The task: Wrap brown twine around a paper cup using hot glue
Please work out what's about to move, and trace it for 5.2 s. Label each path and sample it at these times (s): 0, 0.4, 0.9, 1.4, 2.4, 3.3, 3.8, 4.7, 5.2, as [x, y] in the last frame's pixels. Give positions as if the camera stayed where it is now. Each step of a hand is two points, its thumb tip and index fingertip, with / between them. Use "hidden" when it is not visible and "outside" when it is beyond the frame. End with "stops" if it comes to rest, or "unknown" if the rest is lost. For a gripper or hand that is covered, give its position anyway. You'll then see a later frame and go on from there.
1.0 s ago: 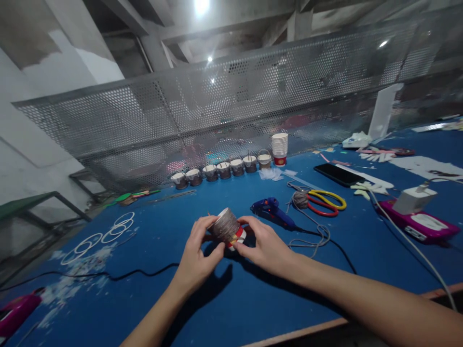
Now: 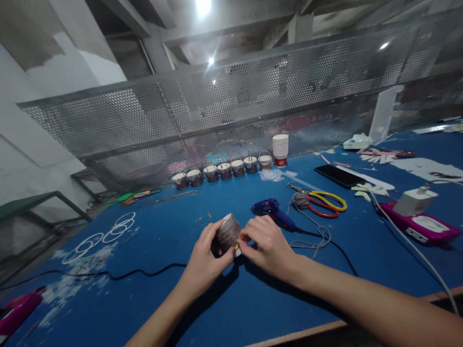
twine-wrapped paper cup: [229, 234] [228, 235] [228, 234] [225, 233] [209, 221] [219, 223] [220, 223] [221, 226] [220, 228]
blue hot glue gun: [271, 210] [271, 210] [271, 210] [271, 210] hidden [261, 240] [262, 241] [261, 246] [269, 217]
brown twine: [315, 234] [315, 234] [316, 234] [317, 234] [302, 230] stops
left hand: [230, 246]/[229, 224] [230, 243]/[228, 225] [227, 248]/[227, 229] [227, 243]/[221, 229] [212, 229]/[205, 226] [223, 235]/[215, 234] [223, 237]/[217, 231] [223, 238]/[219, 233] [220, 241]/[216, 225]

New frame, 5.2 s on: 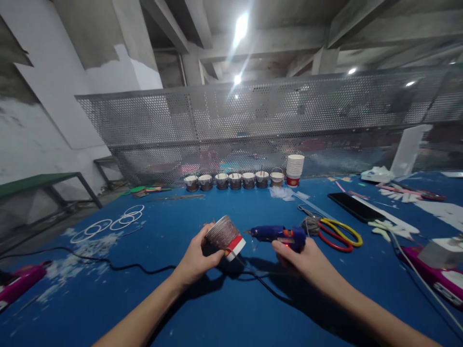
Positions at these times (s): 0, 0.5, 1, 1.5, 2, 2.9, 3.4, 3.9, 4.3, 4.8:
twine-wrapped paper cup: [226, 237] [227, 236] [227, 234] [229, 243] [232, 248] [234, 251] [233, 250] [237, 242] [234, 241] [233, 241]
blue hot glue gun: [279, 236] [270, 225] [273, 227] stops
brown twine: [308, 229] [308, 229] [320, 263] [320, 264] [319, 263] [321, 264] stops
left hand: [225, 251]/[223, 233] [226, 248]/[222, 239] [228, 248]/[221, 248] [233, 253]/[224, 252] [235, 259]/[228, 254] [230, 249]/[226, 254] [223, 243]/[226, 253] [235, 255]/[234, 234] [230, 252]/[225, 238] [230, 251]/[224, 242]
right hand: [272, 242]/[285, 264] [266, 228]/[270, 231] [237, 260]/[243, 246] [246, 249]/[244, 254] [248, 249]/[247, 255] [247, 249]/[250, 256] [243, 250]/[245, 248] [246, 250]/[248, 246] [248, 250]/[248, 251] [245, 262]/[243, 271]

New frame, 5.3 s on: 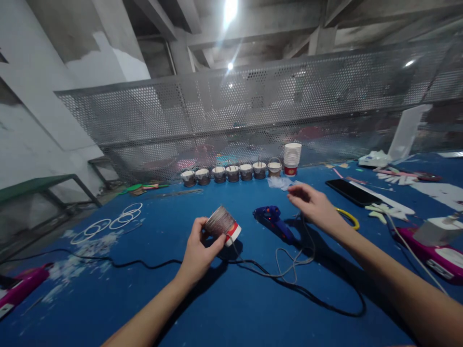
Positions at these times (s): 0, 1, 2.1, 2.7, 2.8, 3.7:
blue hot glue gun: [271, 217] [264, 243] [267, 240] [268, 234] [269, 231] [263, 245]
brown twine: [298, 257] [318, 242] stops
right hand: [289, 198]/[286, 196] [258, 250]/[265, 257] [261, 246]/[271, 255] [263, 241]/[268, 251] [263, 240]/[268, 249] [258, 253]/[269, 261]

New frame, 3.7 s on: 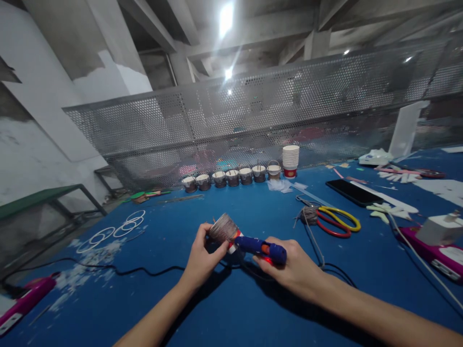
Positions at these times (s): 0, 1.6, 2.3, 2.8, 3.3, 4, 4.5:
twine-wrapped paper cup: [225, 231] [226, 233] [229, 235] [234, 241] [235, 241] [237, 246] [237, 247]
blue hot glue gun: [262, 249] [266, 222] [270, 221] stops
brown twine: [316, 246] [316, 246] [318, 255] stops
left hand: [225, 242]/[218, 236] [226, 241]/[217, 235] [230, 246]/[220, 240] [234, 251]/[228, 246] [236, 251]/[229, 247] [239, 255]/[233, 248] [233, 256]/[229, 247]
right hand: [256, 257]/[267, 265] [263, 224]/[266, 228] [243, 255]/[249, 257] [255, 250]/[249, 254] [252, 250]/[253, 260] [253, 246]/[255, 254] [253, 247]/[254, 253]

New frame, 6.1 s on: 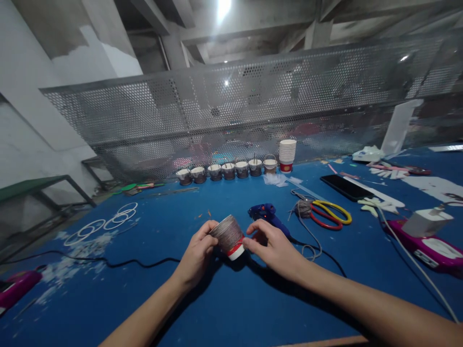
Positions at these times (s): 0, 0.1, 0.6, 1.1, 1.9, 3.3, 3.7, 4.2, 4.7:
twine-wrapped paper cup: [229, 237] [231, 236] [230, 230] [231, 232] [230, 233] [216, 220] [215, 219] [209, 219] [210, 221]
blue hot glue gun: [265, 214] [265, 214] [265, 214] [265, 214] [265, 214] [265, 214] [261, 209] [248, 225] [241, 237]
brown twine: [312, 247] [312, 247] [311, 247] [311, 247] [310, 247] [288, 255] [306, 239] stops
left hand: [217, 241]/[219, 238] [218, 240]/[221, 237] [230, 240]/[229, 238] [233, 242]/[231, 241] [236, 244]/[229, 241] [218, 228]/[211, 226] [218, 229]/[213, 224] [212, 225]/[206, 222] [213, 230]/[207, 224]
right hand: [242, 243]/[245, 241] [241, 250]/[241, 237] [244, 246]/[241, 234] [246, 242]/[245, 249] [246, 245]/[239, 242] [301, 256]/[309, 264] [264, 218]/[265, 220] [241, 234]/[247, 238] [237, 247]/[243, 251]

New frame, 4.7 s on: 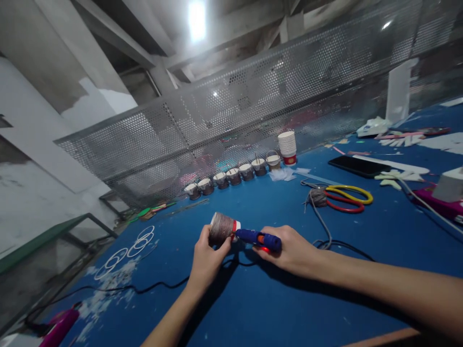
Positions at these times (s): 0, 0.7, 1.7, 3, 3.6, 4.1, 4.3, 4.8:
twine-wrapped paper cup: [224, 228] [225, 230] [225, 231] [226, 233] [227, 232] [228, 231] [230, 233] [240, 243]
blue hot glue gun: [259, 239] [258, 247] [264, 233] [265, 234] [273, 208] [281, 214] stops
left hand: [230, 237]/[223, 233] [230, 239]/[223, 234] [230, 242]/[223, 237] [231, 246]/[222, 238] [229, 244]/[222, 238] [233, 244]/[224, 236] [236, 248]/[226, 239] [245, 253]/[240, 247]
right hand: [256, 249]/[264, 252] [260, 256]/[262, 256] [261, 243]/[270, 247] [261, 246]/[271, 250] [265, 215]/[274, 222] [261, 221]/[261, 215] [247, 259]/[251, 241] [255, 244]/[253, 247]

